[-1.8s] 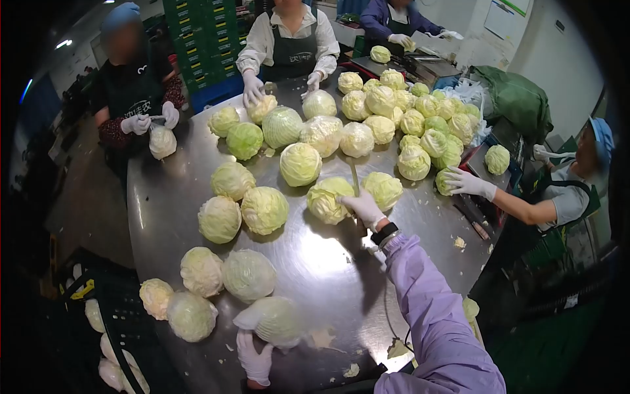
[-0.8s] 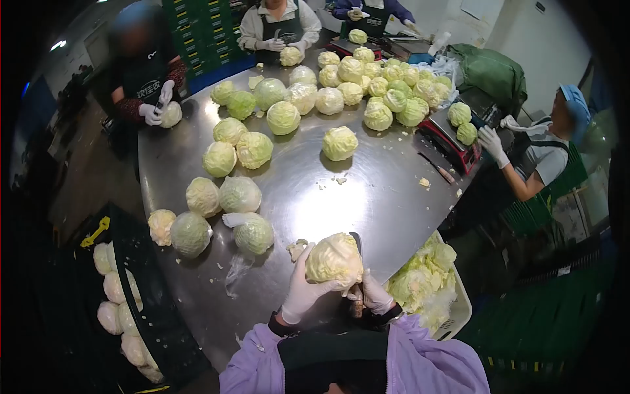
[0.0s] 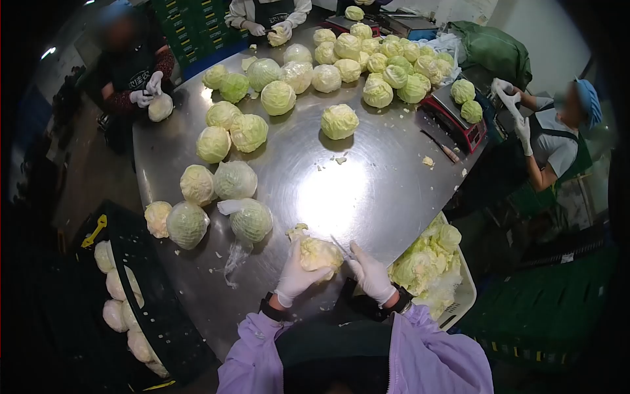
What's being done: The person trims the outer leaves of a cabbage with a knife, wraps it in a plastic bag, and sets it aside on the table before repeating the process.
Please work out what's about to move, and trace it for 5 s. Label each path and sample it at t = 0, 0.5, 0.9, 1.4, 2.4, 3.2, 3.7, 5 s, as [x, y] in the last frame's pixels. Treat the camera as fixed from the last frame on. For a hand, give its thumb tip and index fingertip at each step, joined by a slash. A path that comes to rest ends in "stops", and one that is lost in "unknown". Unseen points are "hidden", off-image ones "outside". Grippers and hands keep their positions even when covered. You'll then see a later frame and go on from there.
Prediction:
curved knife with wooden handle: [345, 252] [332, 246] [345, 228] [360, 223] [330, 247] [330, 251] [319, 243] [349, 233]
pale green cabbage: [319, 256] [323, 252] [332, 247] [304, 262] [310, 255] [305, 257] [300, 252] [280, 259]
loose cabbage leaves: hidden hidden hidden [336, 236] [338, 233] [338, 233] [338, 233] [320, 241]
left hand: [330, 271]/[303, 236] [336, 265]/[306, 233] [340, 265]/[312, 231] [310, 282]/[287, 248] [319, 284]/[296, 247] [307, 282]/[298, 243] [319, 275]/[293, 238] [275, 262]/[264, 243]
right hand: [348, 264]/[351, 246] [335, 254]/[339, 236] [349, 237]/[348, 234] [345, 238]/[358, 225] [319, 271]/[326, 244] [330, 271]/[325, 248] [317, 262]/[318, 244] [338, 254]/[346, 239]

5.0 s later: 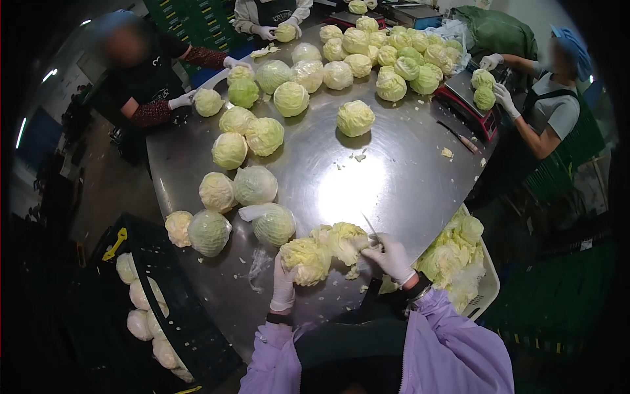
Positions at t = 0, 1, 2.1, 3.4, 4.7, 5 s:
curved knife with wooden handle: [373, 232] [387, 245] [440, 241] hidden [394, 144] [395, 212]
pale green cabbage: [304, 261] [330, 286] [327, 270] [412, 111] stops
pale green cabbage: [355, 118] [355, 118] [355, 118] [355, 118] [373, 133] [364, 205]
loose cabbage leaves: [345, 241] [367, 264] hidden hidden hidden hidden
left hand: [300, 266]/[288, 247] [312, 292]/[331, 262] [303, 258]/[333, 248] [331, 249]/[322, 232] [348, 237]/[342, 220] [362, 232]/[339, 198]
right hand: [363, 254]/[370, 238] [358, 271]/[362, 260] [425, 256]/[427, 256] [382, 271]/[385, 254] [385, 135]/[382, 132] [378, 228]/[384, 185]

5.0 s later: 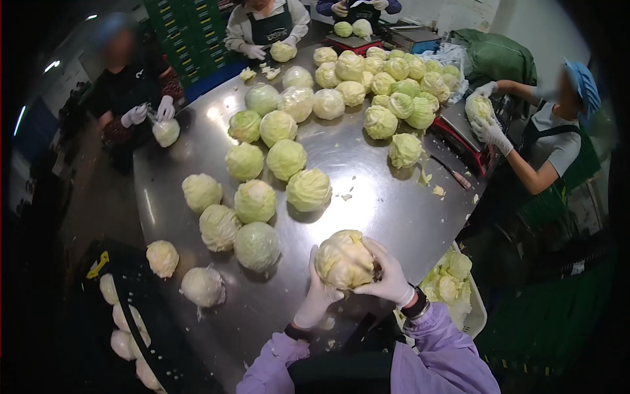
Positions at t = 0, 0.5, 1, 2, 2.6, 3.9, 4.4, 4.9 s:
curved knife with wooden handle: [377, 270] [373, 291] [369, 311] [437, 169] [325, 173] [354, 318] [371, 330] [359, 326]
pale green cabbage: [345, 260] [319, 308] [302, 296] [432, 143] [427, 137] stops
pale green cabbage: [309, 190] [309, 190] [309, 190] [309, 190] [307, 194] [327, 334] [332, 327] [338, 319]
left hand: [340, 291]/[320, 250] [317, 336]/[315, 295] [314, 319]/[312, 288] [292, 277]/[295, 271] [294, 247]/[294, 242] [333, 356]/[316, 322] [341, 346]/[317, 315] [352, 337]/[326, 306]
right hand: [359, 285]/[367, 240] [338, 307]/[330, 298] [366, 316]/[357, 290] [439, 155]/[435, 154] [314, 188]/[314, 175] [345, 340]/[344, 314] [367, 346]/[371, 330] [365, 344]/[368, 341]

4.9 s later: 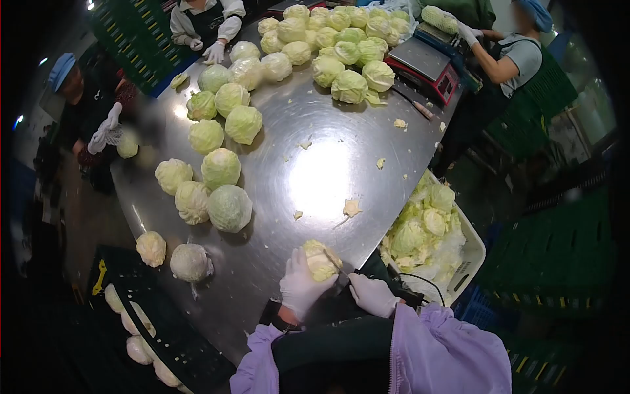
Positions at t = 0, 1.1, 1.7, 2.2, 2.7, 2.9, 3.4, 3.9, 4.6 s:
curved knife with wooden handle: [340, 266] [329, 244] [316, 239] [321, 235] [340, 214] [327, 215] [327, 248] [341, 230] [310, 269]
pale green cabbage: [318, 262] [296, 266] [306, 255] [315, 242] [316, 255] [302, 259] [308, 254] [292, 260] [283, 272]
loose cabbage leaves: hidden hidden hidden hidden [323, 229] [311, 230] [291, 231] stops
left hand: [334, 277]/[300, 249] [304, 290]/[268, 259] [321, 275]/[280, 243] [333, 259]/[297, 230] [322, 276]/[292, 237] [310, 281]/[281, 247] [324, 269]/[282, 245] [293, 275]/[267, 249] [286, 282]/[259, 261]
right hand: [351, 284]/[353, 281] [327, 264]/[320, 248] [330, 254]/[327, 239] [333, 247]/[333, 229] [343, 219]/[343, 215] [333, 223]/[334, 219] [323, 256]/[328, 231] [333, 246]/[333, 239] [303, 279]/[298, 257]

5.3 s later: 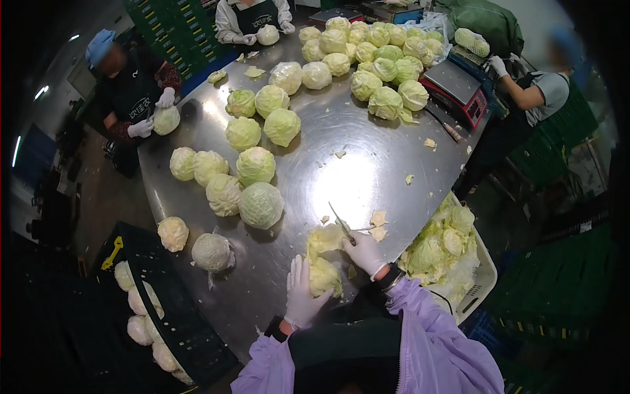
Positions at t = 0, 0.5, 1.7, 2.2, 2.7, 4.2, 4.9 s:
curved knife with wooden handle: [345, 228] [334, 256] [334, 250] [325, 261] [346, 264] [340, 253] [346, 263]
pale green cabbage: [321, 277] [324, 275] [302, 278] [308, 270] [323, 270] [304, 280] [307, 282]
loose cabbage leaves: [326, 238] [322, 224] stops
left hand: [331, 291]/[304, 260] [335, 294]/[310, 262] [304, 299]/[286, 272] [310, 278]/[289, 258] [308, 266]/[307, 253] [310, 276]/[323, 258] [314, 282]/[329, 263]
right hand: [338, 244]/[344, 233] [336, 270]/[342, 258] [335, 271]/[341, 248] [329, 277]/[336, 265] [355, 286]/[360, 248] [338, 257]/[341, 251] [336, 279]/[334, 269]

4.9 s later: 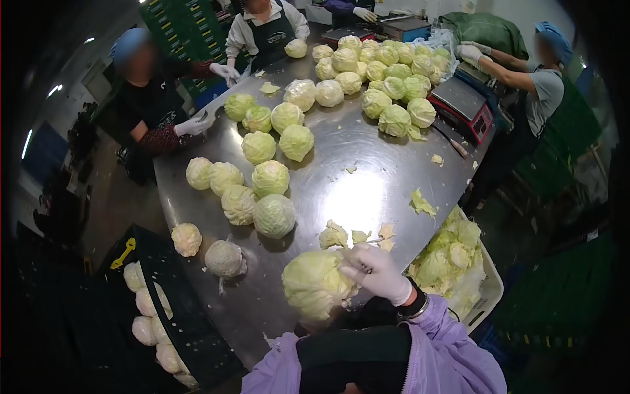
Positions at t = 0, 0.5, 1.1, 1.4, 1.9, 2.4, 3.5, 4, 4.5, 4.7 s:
curved knife with wooden handle: [354, 264] [341, 260] [366, 246] [355, 264] [353, 274] [346, 266] [332, 253] [346, 236] [329, 281] [331, 279]
pale green cabbage: [317, 284] [323, 269] [338, 268] [325, 277] [330, 281] [326, 273] [327, 266] [323, 287] stops
left hand: [324, 283]/[338, 267] [308, 270]/[337, 259] [326, 282]/[331, 264] [326, 292]/[292, 258] [332, 313]/[303, 261] [336, 291]/[305, 260] [335, 279]/[306, 254] [325, 310]/[304, 275] [338, 301]/[303, 282] [340, 300]/[306, 281]
right hand: [345, 279]/[343, 269] [351, 262]/[344, 256] [359, 254]/[346, 249] [346, 267]/[335, 267] [350, 267]/[336, 268] [351, 271]/[348, 260] [339, 257]/[339, 249] [346, 238]/[347, 236] [339, 287]/[346, 263] [338, 285]/[345, 264]

